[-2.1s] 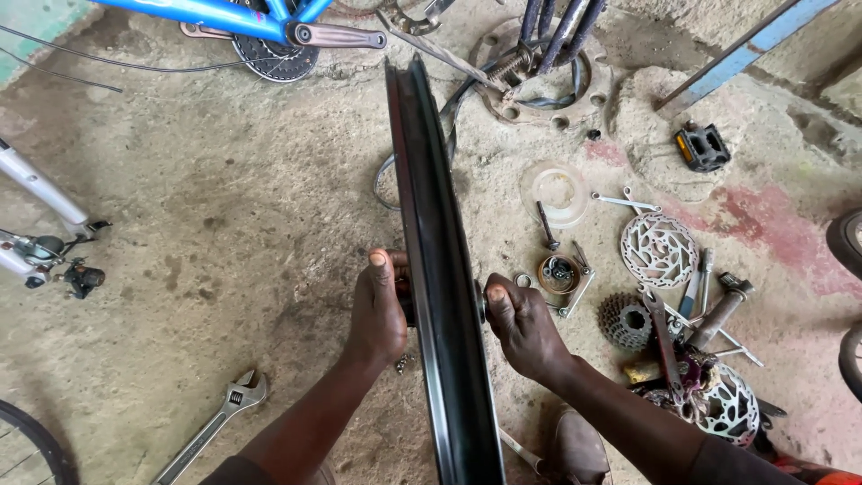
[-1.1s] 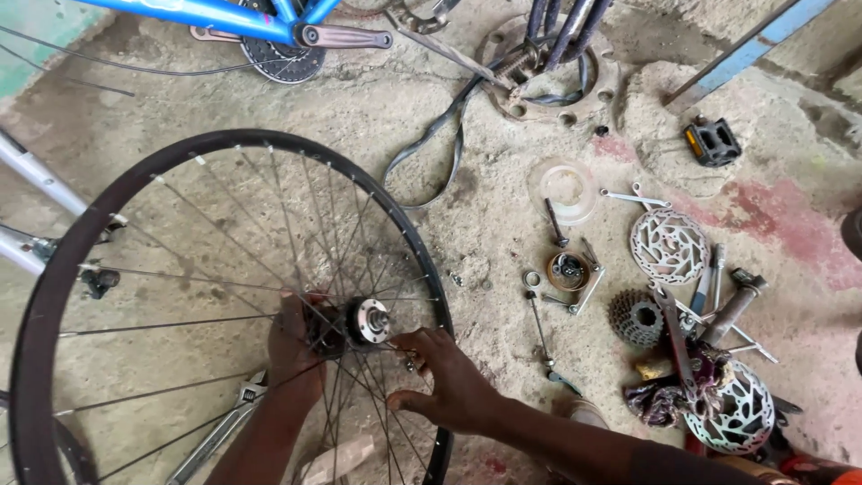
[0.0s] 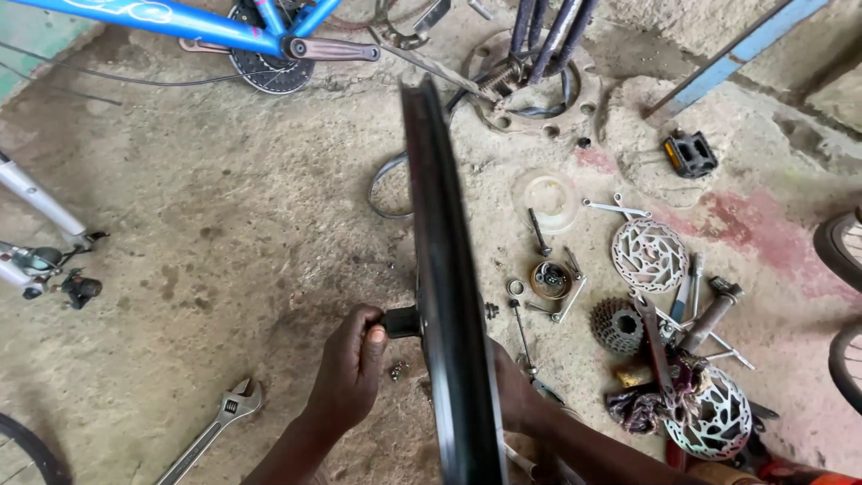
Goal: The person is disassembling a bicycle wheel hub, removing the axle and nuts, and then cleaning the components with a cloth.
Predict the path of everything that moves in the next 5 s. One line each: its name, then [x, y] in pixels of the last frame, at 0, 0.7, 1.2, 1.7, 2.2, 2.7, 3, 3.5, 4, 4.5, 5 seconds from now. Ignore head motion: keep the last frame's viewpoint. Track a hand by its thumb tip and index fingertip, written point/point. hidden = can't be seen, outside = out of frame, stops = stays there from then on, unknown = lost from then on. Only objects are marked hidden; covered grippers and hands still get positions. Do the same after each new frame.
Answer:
black spoked bicycle wheel: [451, 318] [399, 324] [377, 323] [362, 329] [369, 330] [369, 330] [369, 330] [361, 330] stops
flat cone wrench with dark red handle: [657, 348] [657, 348] [657, 348] [657, 348] [664, 346] [409, 384] [409, 433] [394, 450] [364, 375] [317, 412] [261, 389]
silver double-ended ring spanner: [516, 458] [516, 458] [516, 458] [516, 458] [516, 458] [516, 458] [516, 458] [516, 458] [477, 416] [493, 396] [536, 315]
left hand: [381, 331]/[388, 331] [355, 331]/[375, 331] [197, 361]/[235, 359] [210, 355]/[197, 349] [395, 371]/[395, 359] [427, 398]/[429, 403] [402, 464]/[413, 438] [398, 455]/[403, 434] [381, 368]/[376, 356] [346, 396]/[333, 391] [307, 385]/[308, 339]
right hand: [449, 386]/[448, 347] [434, 373]/[440, 324] [393, 361]/[411, 342] [525, 315]/[519, 303] [652, 336]/[669, 349] [505, 405]/[510, 413] [499, 458]/[500, 415] [502, 417]/[494, 362] [528, 423]/[533, 399] [578, 381]/[572, 369] [600, 312]/[595, 310]

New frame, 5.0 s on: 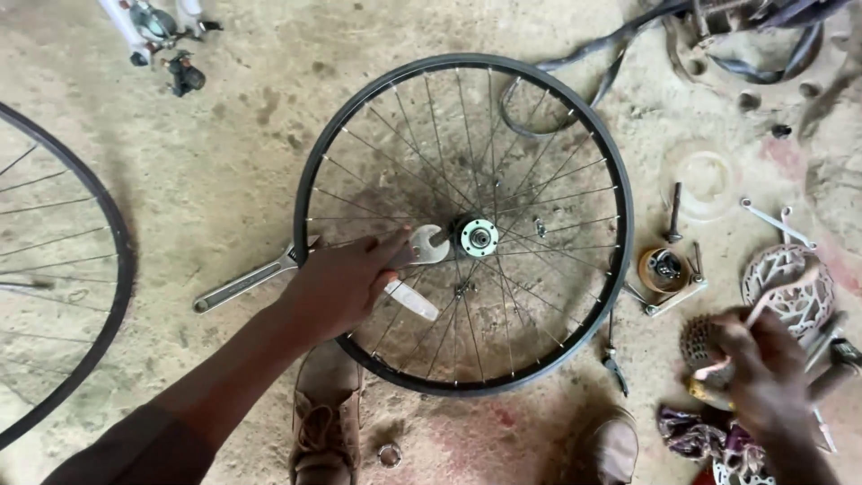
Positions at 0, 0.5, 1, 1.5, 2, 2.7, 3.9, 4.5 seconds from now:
flat cone wrench with dark red handle: [387, 259] [408, 262] [436, 241] [443, 243] [448, 245] [449, 260] [466, 282] [460, 317]
silver double-ended ring spanner: [752, 321] [614, 309] [610, 328] [610, 309] [607, 233] [582, 265] [563, 283] [528, 327]
left hand: [391, 272]/[407, 227] [415, 270]/[438, 236] [428, 249]/[444, 214] [439, 257]/[440, 231] [446, 254]/[457, 226] [458, 272]/[438, 253] [451, 287]/[454, 312] [437, 356]/[440, 363]
right hand: [724, 336]/[719, 331] [607, 311]/[593, 322] [578, 322]/[566, 332] [538, 299]/[541, 312] [521, 242]/[527, 239] [511, 255]/[533, 264] [510, 252]/[522, 276] [464, 318]/[491, 317]

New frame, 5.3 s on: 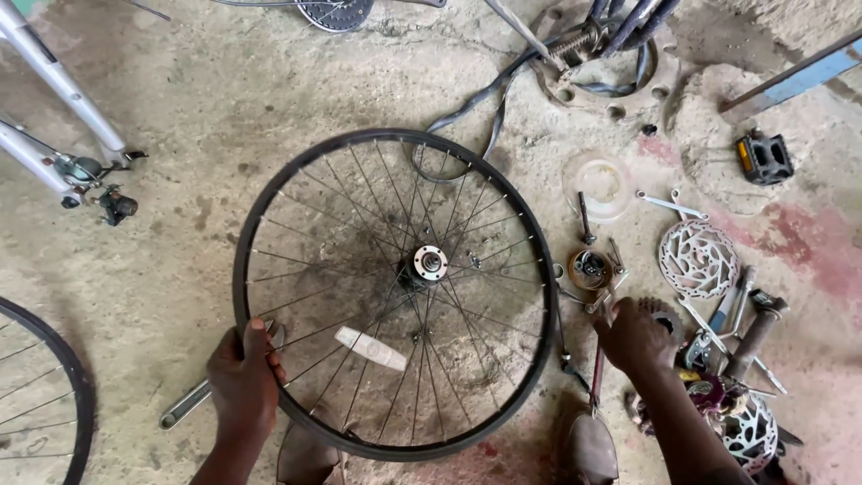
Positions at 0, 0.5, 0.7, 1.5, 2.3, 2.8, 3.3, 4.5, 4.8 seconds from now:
black spoked bicycle wheel: [407, 280] [423, 266] [423, 264] [432, 261] [432, 264] [430, 265] [430, 264] [402, 235] [377, 245]
flat cone wrench with dark red handle: [597, 370] [629, 339] stops
silver double-ended ring spanner: [613, 330] [629, 342] stops
left hand: [257, 323]/[269, 343] [294, 330]/[299, 340] [300, 331]/[302, 343] [308, 332]/[308, 354] [309, 335]/[311, 352] [305, 336]/[309, 347] [309, 331]/[310, 347] [255, 410]/[264, 325] [293, 433]/[295, 337]
right hand: [599, 315]/[630, 319] [499, 263]/[508, 255] [503, 262]/[508, 256] [511, 267]/[522, 263] [508, 263]/[517, 267] [506, 262]/[517, 268] [509, 262]/[517, 267] [508, 259]/[515, 256] [466, 270]/[474, 261]

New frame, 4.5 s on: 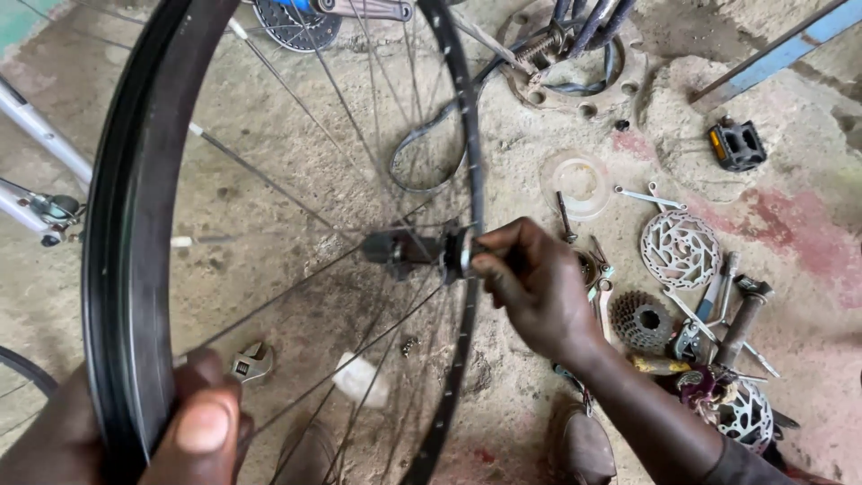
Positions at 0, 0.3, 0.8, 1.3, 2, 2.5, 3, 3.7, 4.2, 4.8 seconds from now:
black spoked bicycle wheel: [364, 249] [340, 261] [354, 269] [359, 267] [354, 268] [359, 270] [340, 252] [348, 248] [291, 257] [292, 325]
flat cone wrench with dark red handle: [596, 331] [596, 331] [596, 331] [596, 331] [596, 331] [596, 331] [596, 331] [596, 331] [617, 349] [627, 330]
left hand: [217, 438]/[223, 351] [258, 457]/[256, 360] [302, 411]/[299, 394] [319, 403]/[307, 407] [322, 394]/[310, 367] [339, 402]/[319, 372] [320, 424]/[325, 416] [318, 423]/[321, 437] [134, 377]/[146, 407] [204, 450]/[202, 425]
right hand: [475, 263]/[482, 259] [436, 277]/[443, 268] [440, 276]/[447, 270] [444, 276]/[452, 271] [446, 277]/[455, 268] [445, 262]/[457, 281] [467, 316]/[477, 329] [574, 340]/[634, 320] [602, 341]/[624, 331] [598, 310]/[623, 309]

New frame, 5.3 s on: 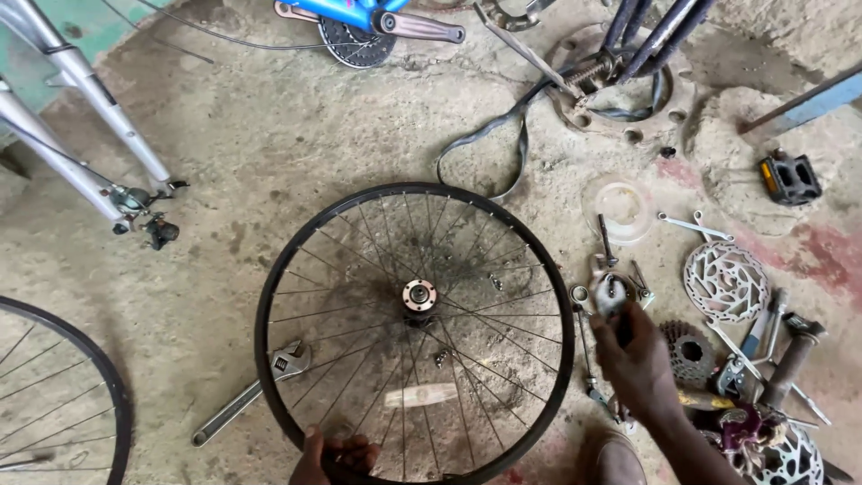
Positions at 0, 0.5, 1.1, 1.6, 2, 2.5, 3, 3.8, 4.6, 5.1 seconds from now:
flat cone wrench with dark red handle: [620, 330] [506, 384] [459, 417] [407, 397] [412, 373] [415, 357] [404, 337] [446, 353] [427, 351] [430, 350]
silver double-ended ring spanner: [607, 337] [483, 395] [477, 365] [518, 355] [516, 369] [515, 371] [509, 376] [501, 395] [464, 377] [471, 370]
left hand: [306, 432]/[332, 443] [407, 426]/[407, 466] [458, 450]/[464, 442] [418, 414]/[429, 414] [404, 396]/[403, 382] [409, 380]/[401, 357] [394, 356]/[380, 351] [436, 377]/[437, 367] [419, 366]/[434, 367] [430, 361]/[444, 367]
right hand: [594, 320]/[601, 333] [485, 369]/[484, 361] [467, 396]/[443, 387] [504, 356]/[494, 342] [500, 364]/[490, 353] [499, 367]/[487, 359] [488, 375]/[479, 373] [479, 393]/[471, 391] [459, 350]/[447, 353] [459, 340]/[447, 354]

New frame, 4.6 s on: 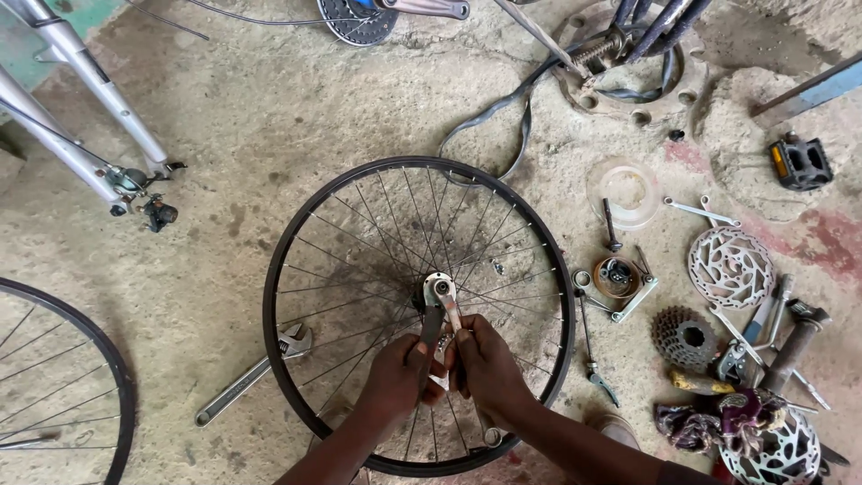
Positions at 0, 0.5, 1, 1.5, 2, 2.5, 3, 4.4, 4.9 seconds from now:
black spoked bicycle wheel: [424, 306] [424, 306] [424, 306] [424, 306] [424, 306] [424, 306] [424, 306] [437, 295] [471, 244]
flat cone wrench with dark red handle: [428, 334] [433, 334] [434, 333] [442, 329] [444, 315] [435, 313] [437, 335] [381, 306] [349, 263]
silver double-ended ring spanner: [466, 361] [476, 356] [504, 319] [508, 302] [499, 276] [488, 262] [518, 264] [601, 318] [648, 283]
left hand: [421, 348]/[436, 350] [432, 344]/[447, 349] [427, 345]/[444, 347] [425, 326]/[454, 354] [420, 313]/[455, 341] [416, 305]/[446, 334] [418, 323]/[450, 366] [407, 318]/[380, 261] [383, 266]/[362, 219]
right hand: [461, 332]/[449, 336] [461, 323]/[449, 336] [484, 310]/[484, 327] [480, 290]/[502, 311] [470, 271]/[496, 286] [466, 262]/[483, 266] [497, 256]/[499, 265] [577, 311]/[577, 333] [664, 274]/[609, 275]

